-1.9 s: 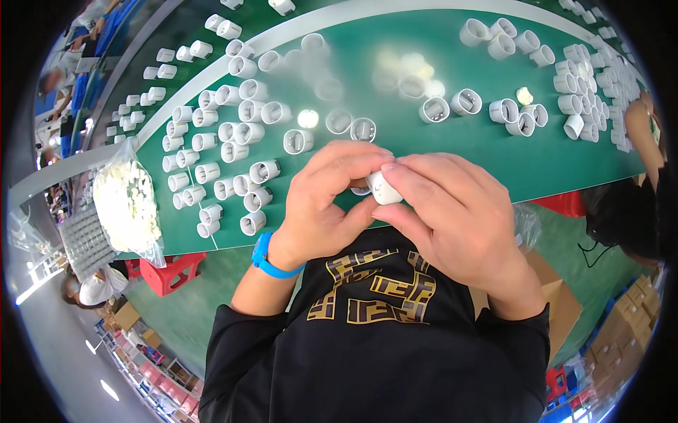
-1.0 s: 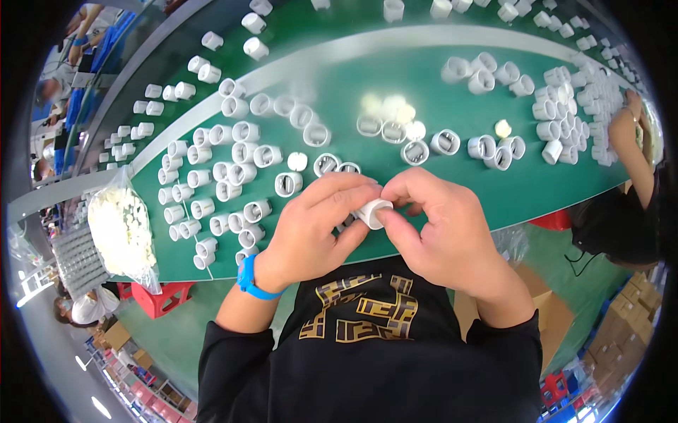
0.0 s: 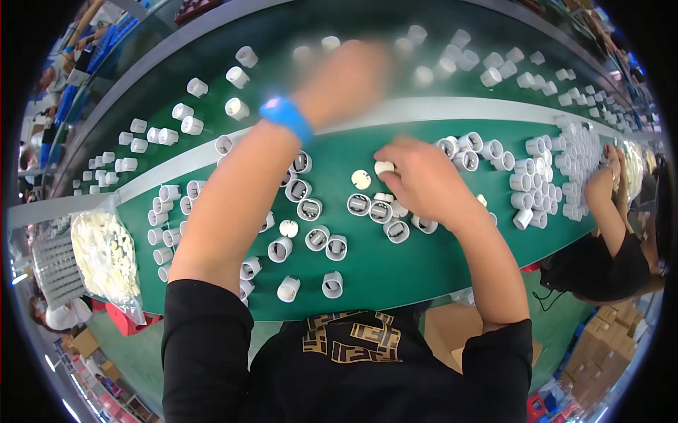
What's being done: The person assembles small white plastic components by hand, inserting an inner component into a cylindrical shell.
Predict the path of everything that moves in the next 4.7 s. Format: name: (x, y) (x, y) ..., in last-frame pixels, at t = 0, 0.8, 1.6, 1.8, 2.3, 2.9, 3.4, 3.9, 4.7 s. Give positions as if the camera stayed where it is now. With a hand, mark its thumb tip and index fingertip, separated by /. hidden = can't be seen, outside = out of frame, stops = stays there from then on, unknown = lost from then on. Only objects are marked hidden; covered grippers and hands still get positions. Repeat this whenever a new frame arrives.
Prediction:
white cylindrical shell: hidden (364, 259) (363, 278) (367, 285) (377, 252) hidden hidden hidden hidden
round white insert: (385, 167) (378, 265) (369, 283) (371, 283) hidden hidden hidden hidden hidden
white cylindrical shell: hidden hidden hidden hidden hidden hidden hidden (333, 141) (351, 271)
round white insert: (399, 223) (399, 223) (399, 223) (399, 223) (405, 205) (410, 191) (412, 175) (425, 210) (359, 310)
left hand: (374, 89)/(380, 68) (364, 273)/(372, 239) (358, 288)/(377, 259) (359, 288)/(382, 261) (362, 247)/(393, 224) (340, 85)/(346, 62) (403, 61)/(397, 46) (340, 162)/(346, 109) (355, 288)/(354, 250)
right hand: (389, 174)/(384, 160) (377, 282)/(385, 252) (375, 297)/(376, 277) (383, 286)/(385, 278) (388, 237)/(397, 228) (414, 196)/(417, 187) (428, 197)/(419, 188) (418, 216)/(426, 188) (370, 284)/(354, 281)

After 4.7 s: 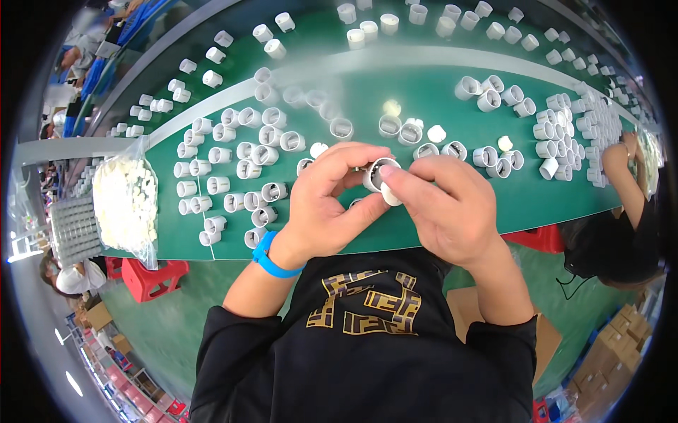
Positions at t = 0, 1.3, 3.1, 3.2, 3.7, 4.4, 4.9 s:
white cylindrical shell: (380, 174) (388, 181) (293, 43) (290, 50) hidden hidden hidden
white cylindrical shell: hidden hidden hidden hidden hidden (265, 5) (272, 134)
round white insert: (392, 108) (392, 108) (392, 108) (392, 108) (392, 108) (397, 98) (400, 89)
left hand: (384, 198)/(385, 150) (397, 205)/(394, 157) (297, 49)/(291, 30) (292, 53)/(287, 38) (326, 27)/(325, 13) (281, 16)/outside (285, 154)/(264, 111)
right hand: (400, 190)/(385, 173) (384, 213)/(401, 164) (366, 57)/(361, 40) (363, 50)/(357, 34) (359, 47)/(359, 44) (407, 107)/(407, 98) (414, 100)/(401, 84)

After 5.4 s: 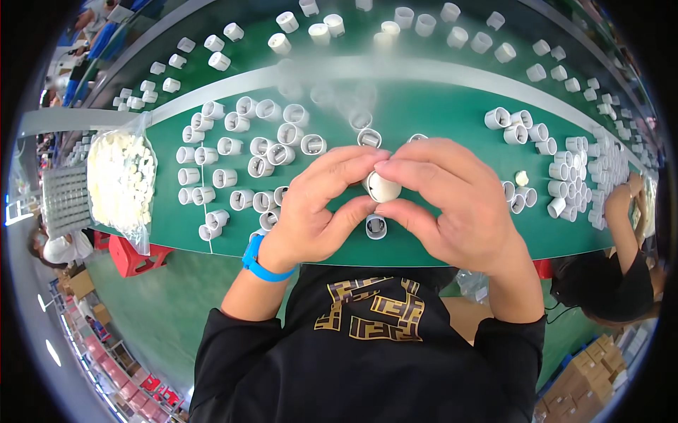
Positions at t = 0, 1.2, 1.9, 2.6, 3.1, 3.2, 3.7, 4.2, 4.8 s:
white cylindrical shell: (379, 185) (386, 198) (330, 39) hidden hidden hidden hidden hidden hidden
round white insert: (386, 186) (387, 200) (329, 40) hidden hidden hidden hidden hidden hidden
white cylindrical shell: hidden hidden hidden hidden (344, 14) (344, 14) (330, 11) (289, 58) (369, 186)
round white insert: (460, 159) (460, 159) (460, 159) (452, 123) (449, 116) (452, 125) (436, 121) (445, 124) (397, 194)
left hand: (369, 203)/(380, 156) (373, 212)/(395, 168) (336, 55)/(337, 31) (376, 53)/(388, 39) (333, 13)/outside (322, 18)/(335, 2) (324, 10)/outside (293, 79)/(282, 35) (365, 207)/(373, 160)
right hand: (387, 212)/(383, 172) (399, 210)/(397, 183) (476, 139)/(475, 122) (459, 140)/(460, 134) (455, 137)/(450, 108) (450, 138)/(450, 117) (441, 134)/(439, 118) (449, 136)/(443, 121) (403, 212)/(396, 190)

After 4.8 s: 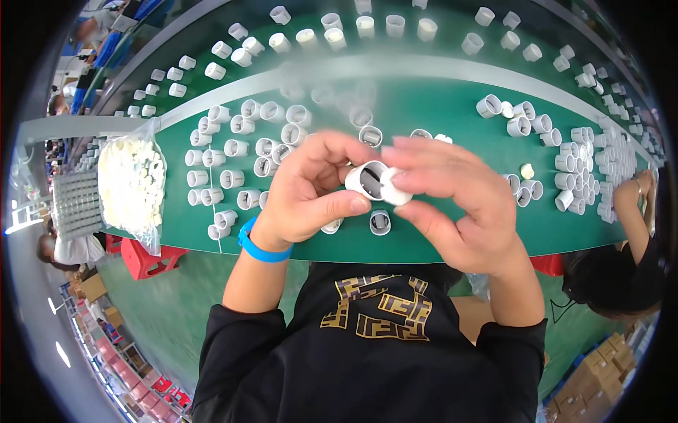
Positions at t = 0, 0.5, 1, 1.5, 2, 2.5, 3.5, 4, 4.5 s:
white cylindrical shell: (368, 180) (369, 200) (383, 210) (358, 133) hidden hidden hidden hidden hidden
round white insert: (395, 186) (378, 206) (389, 215) (362, 134) hidden hidden hidden hidden hidden
white cylindrical shell: (280, 15) (280, 15) (280, 15) (280, 15) (272, 18) (281, 27) (362, 114) (337, 112) (341, 121)
round white insert: (443, 139) (443, 139) (443, 139) (443, 139) (440, 128) (440, 128) (386, 142) (363, 191) (358, 194)
left hand: (365, 201)/(372, 154) (362, 214)/(384, 175) (355, 223)/(391, 188) (345, 152)/(358, 113) (265, 24)/(272, 8) (277, 35)/(290, 18) (366, 165)/(370, 125) (319, 167)/(361, 160) (333, 172)/(368, 166)
right hand: (404, 205)/(393, 182) (397, 225)/(387, 209) (399, 231)/(390, 215) (434, 169)/(422, 144) (451, 131)/(442, 118) (447, 132)/(445, 123) (391, 167)/(393, 146) (375, 209)/(372, 190) (374, 213)/(371, 198)

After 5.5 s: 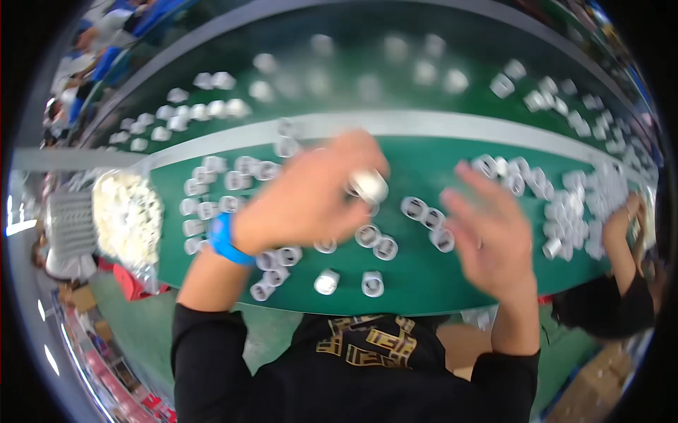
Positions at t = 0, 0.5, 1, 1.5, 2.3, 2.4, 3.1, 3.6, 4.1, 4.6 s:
white cylindrical shell: (368, 186) (331, 59) hidden hidden hidden hidden hidden hidden hidden hidden
white cylindrical shell: hidden hidden hidden hidden (320, 94) (311, 92) (389, 279) (387, 313) (360, 340) (351, 339)
round white insert: (514, 225) (515, 220) (501, 206) (495, 225) (517, 220) (518, 221) (430, 316) (394, 381) (345, 402) (334, 385)
left hand: (360, 198)/(377, 168) (331, 65)/(336, 46) (243, 99)/(250, 74) (275, 87)/(276, 68) (322, 96)/(326, 69) (309, 98)/(310, 75) (386, 295)/(401, 254) (377, 319)/(384, 303) (352, 337)/(364, 327) (341, 337)/(351, 328)
right hand: (457, 223)/(452, 201) (519, 230)/(530, 225) (508, 220)/(508, 196) (496, 238)/(505, 215) (505, 238)/(515, 204) (501, 238)/(510, 201) (413, 293)/(429, 261) (399, 331)/(396, 331) (377, 351)/(371, 355) (369, 346)/(355, 347)

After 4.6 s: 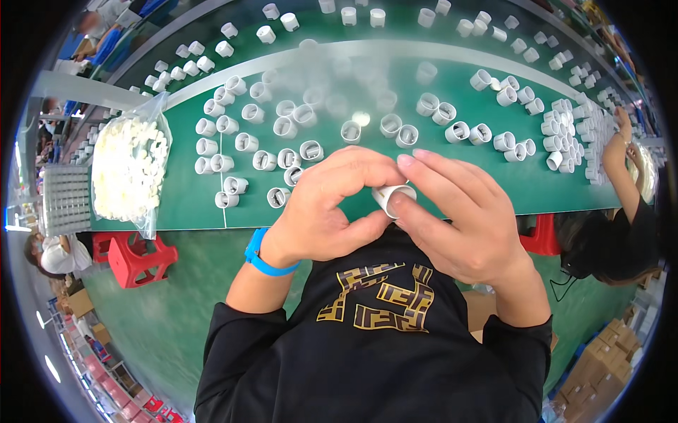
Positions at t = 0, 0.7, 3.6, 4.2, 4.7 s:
handful of round white inserts: hidden hidden (193, 153) (473, 104) (466, 116)
left hand: (380, 210)/(397, 177) (303, 29)/(303, 16) (176, 143)/(192, 124) (478, 110)/(487, 84) (440, 54)/(435, 23)
right hand: (414, 214)/(404, 197) (453, 160)/(452, 130) (473, 170)/(474, 149) (522, 94)/(524, 82) (499, 93)/(501, 86)

